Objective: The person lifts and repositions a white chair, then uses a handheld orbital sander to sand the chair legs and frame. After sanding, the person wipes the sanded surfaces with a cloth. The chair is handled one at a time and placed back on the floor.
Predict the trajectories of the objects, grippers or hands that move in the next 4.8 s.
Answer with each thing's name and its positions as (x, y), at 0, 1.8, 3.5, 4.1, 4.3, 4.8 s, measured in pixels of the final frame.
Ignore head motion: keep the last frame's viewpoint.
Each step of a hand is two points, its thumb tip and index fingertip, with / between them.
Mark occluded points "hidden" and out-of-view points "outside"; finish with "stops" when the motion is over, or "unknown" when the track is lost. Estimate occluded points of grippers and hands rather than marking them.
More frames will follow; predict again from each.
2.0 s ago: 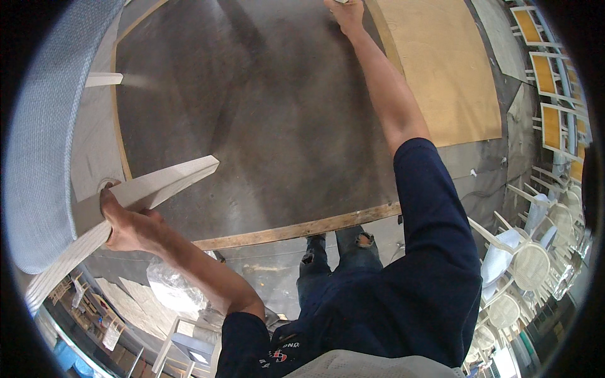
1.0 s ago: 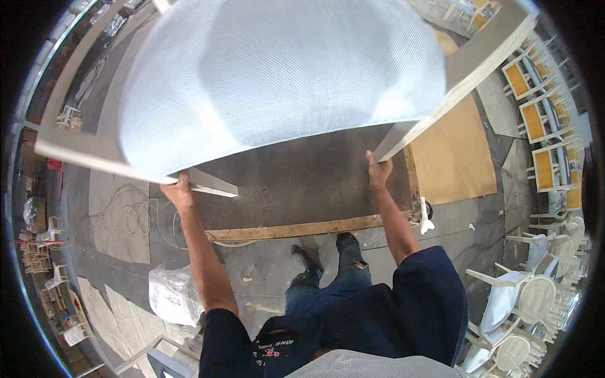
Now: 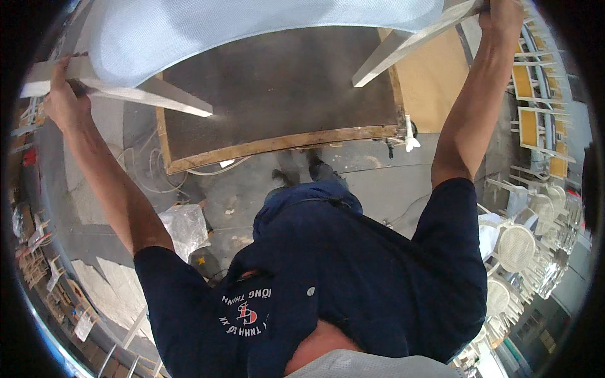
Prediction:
white armchair with pale blue seat and cane back: (236, 14) hidden outside outside outside outside

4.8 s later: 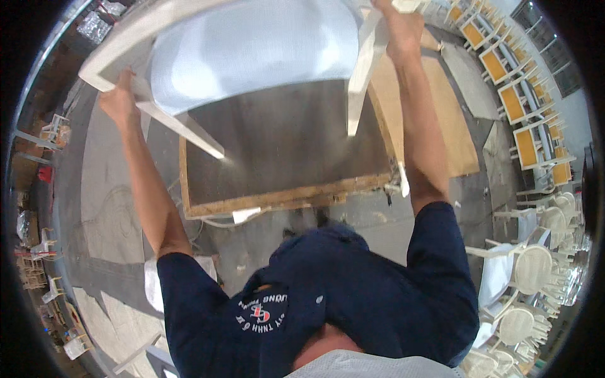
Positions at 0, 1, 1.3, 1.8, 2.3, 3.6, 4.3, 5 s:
white armchair with pale blue seat and cane back: (253, 47) (215, 66) (222, 64) (256, 44) (247, 20) (261, 160) (285, 179) (282, 200)
left hand: (128, 70)/(125, 70) (131, 64)/(128, 70) (124, 71)/(122, 74) (133, 71)/(133, 71) (96, 35)/(90, 37) (196, 338)/(189, 330) unknown

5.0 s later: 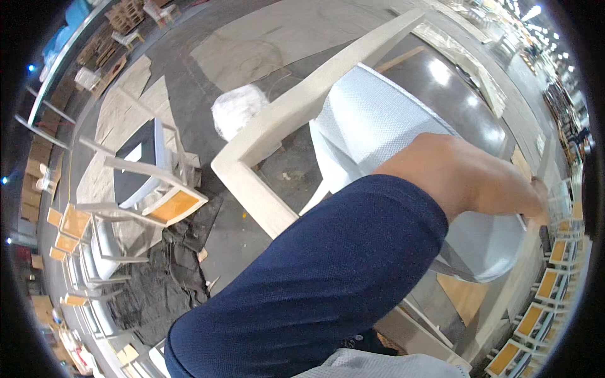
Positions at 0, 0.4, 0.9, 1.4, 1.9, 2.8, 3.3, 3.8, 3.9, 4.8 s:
white armchair with pale blue seat and cane back: (406, 151) (352, 142) (235, 85) (205, 61) (208, 93) (219, 99) stops
red orbital sander with yellow pad: hidden hidden hidden (389, 172) (389, 172) (389, 172) (386, 180) (383, 188) (382, 190) (390, 122)
left hand: (517, 225)/(507, 210) (454, 179)/(446, 158) (183, 23)/(204, 21) (167, 2)/(174, 2) (177, 114)/(178, 108) (192, 164)/(190, 161) (267, 176)/(266, 172) (294, 181)/(292, 177) (306, 183)/(306, 176) (368, 152)/(367, 133)
right hand: (378, 264)/(372, 258) (377, 231)/(371, 223) (318, 139)/(309, 130) (156, 164)/(161, 164) (211, 135)/(216, 138) (314, 138)/(318, 144) (395, 193)/(401, 200) (392, 196)/(401, 201) (381, 194)/(391, 197) (381, 130)/(390, 117)

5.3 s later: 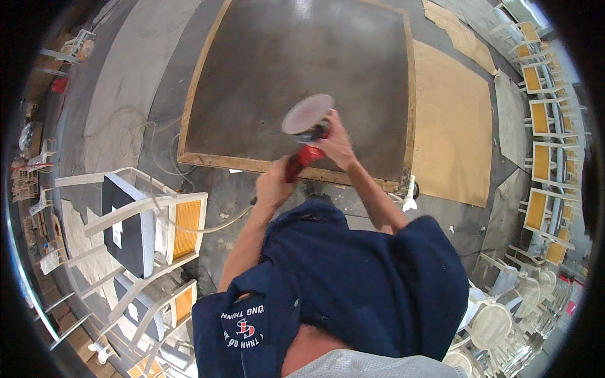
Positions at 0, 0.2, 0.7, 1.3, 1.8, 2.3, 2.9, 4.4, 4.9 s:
red orbital sander with yellow pad: (308, 142) (350, 153) (234, 167) (151, 326) (67, 295) (54, 255) (64, 235) (61, 249) (70, 239)
left hand: (295, 180)/(289, 158) (327, 185)/(324, 158) (254, 192)/(234, 179) (176, 316)/(170, 320) (71, 304)/(69, 307) (52, 267)/(45, 259) (58, 255)/(52, 248) (57, 255)/(51, 249) (68, 247)/(63, 247)
right hand: (306, 143)/(316, 119) (348, 149)/(356, 132) (234, 161)/(236, 142) (150, 286)/(143, 278) (88, 233)/(87, 224) (89, 230)/(89, 221) (97, 227)/(96, 217) (97, 230)/(87, 227) (98, 230)/(97, 224)

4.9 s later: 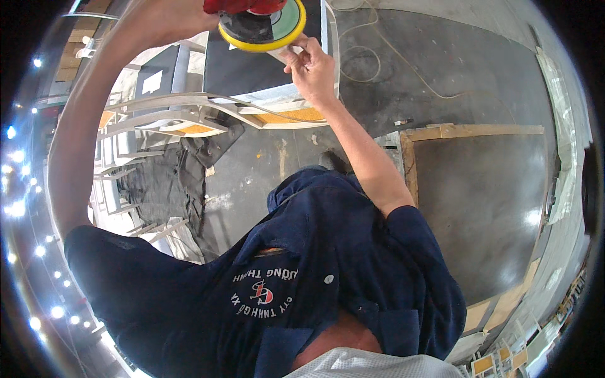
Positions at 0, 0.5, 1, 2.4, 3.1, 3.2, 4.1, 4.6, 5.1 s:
red orbital sander with yellow pad: (251, 13) outside (230, 10) (222, 185) (157, 196) (137, 187) (106, 106) (99, 114) (102, 108)
left hand: (215, 9)/outside outside (195, 27)/(180, 22) (232, 211)/(225, 212) (163, 214)/(154, 212) (140, 200)/(131, 197) (101, 123)/(96, 114) (95, 122)/(91, 118) (93, 114)/(90, 112)
right hand: (282, 53)/(290, 45) (277, 58)/(282, 36) (275, 62)/(276, 38) (283, 58)/(252, 46) (186, 120)/(184, 109) (163, 122)/(160, 106) (150, 112)/(152, 101) (148, 113)/(154, 96) (145, 113)/(149, 102)

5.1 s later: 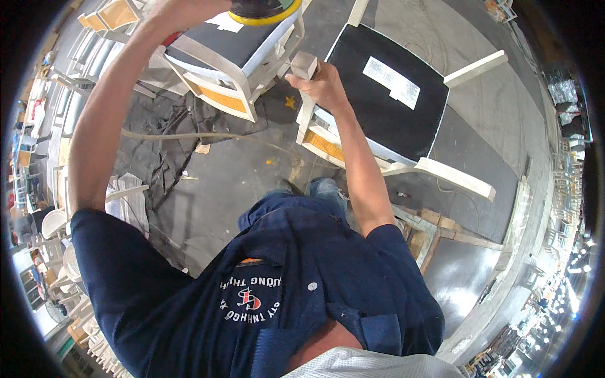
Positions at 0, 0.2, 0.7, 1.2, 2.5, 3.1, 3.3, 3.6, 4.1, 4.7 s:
red orbital sander with yellow pad: (257, 8) outside outside outside outside (504, 38) (509, 57) (501, 44) (502, 46) hidden
left hand: outside outside outside outside outside (507, 26)/(503, 17) (512, 45)/(509, 37) (507, 37)/(505, 30) (509, 40)/(506, 33) unknown
right hand: (288, 79)/(294, 65) (287, 80)/(293, 64) (375, 13)/(375, 7) outside outside (491, 63)/(498, 71) (484, 57)/(488, 60) (482, 56)/(486, 58) (481, 57)/(486, 60) (482, 66)/(478, 69)

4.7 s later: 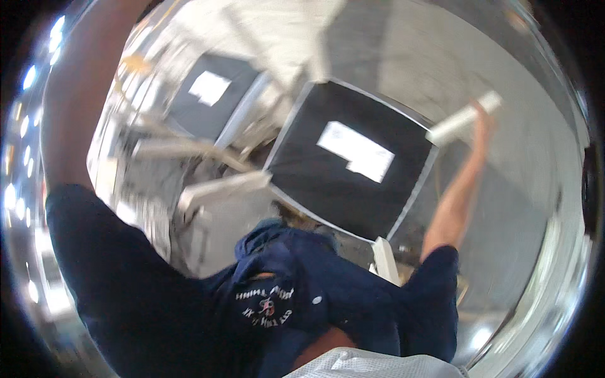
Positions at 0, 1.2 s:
left hand: outside (112, 163)/(108, 149)
right hand: (469, 101)/(468, 104) (147, 157)/(150, 143)

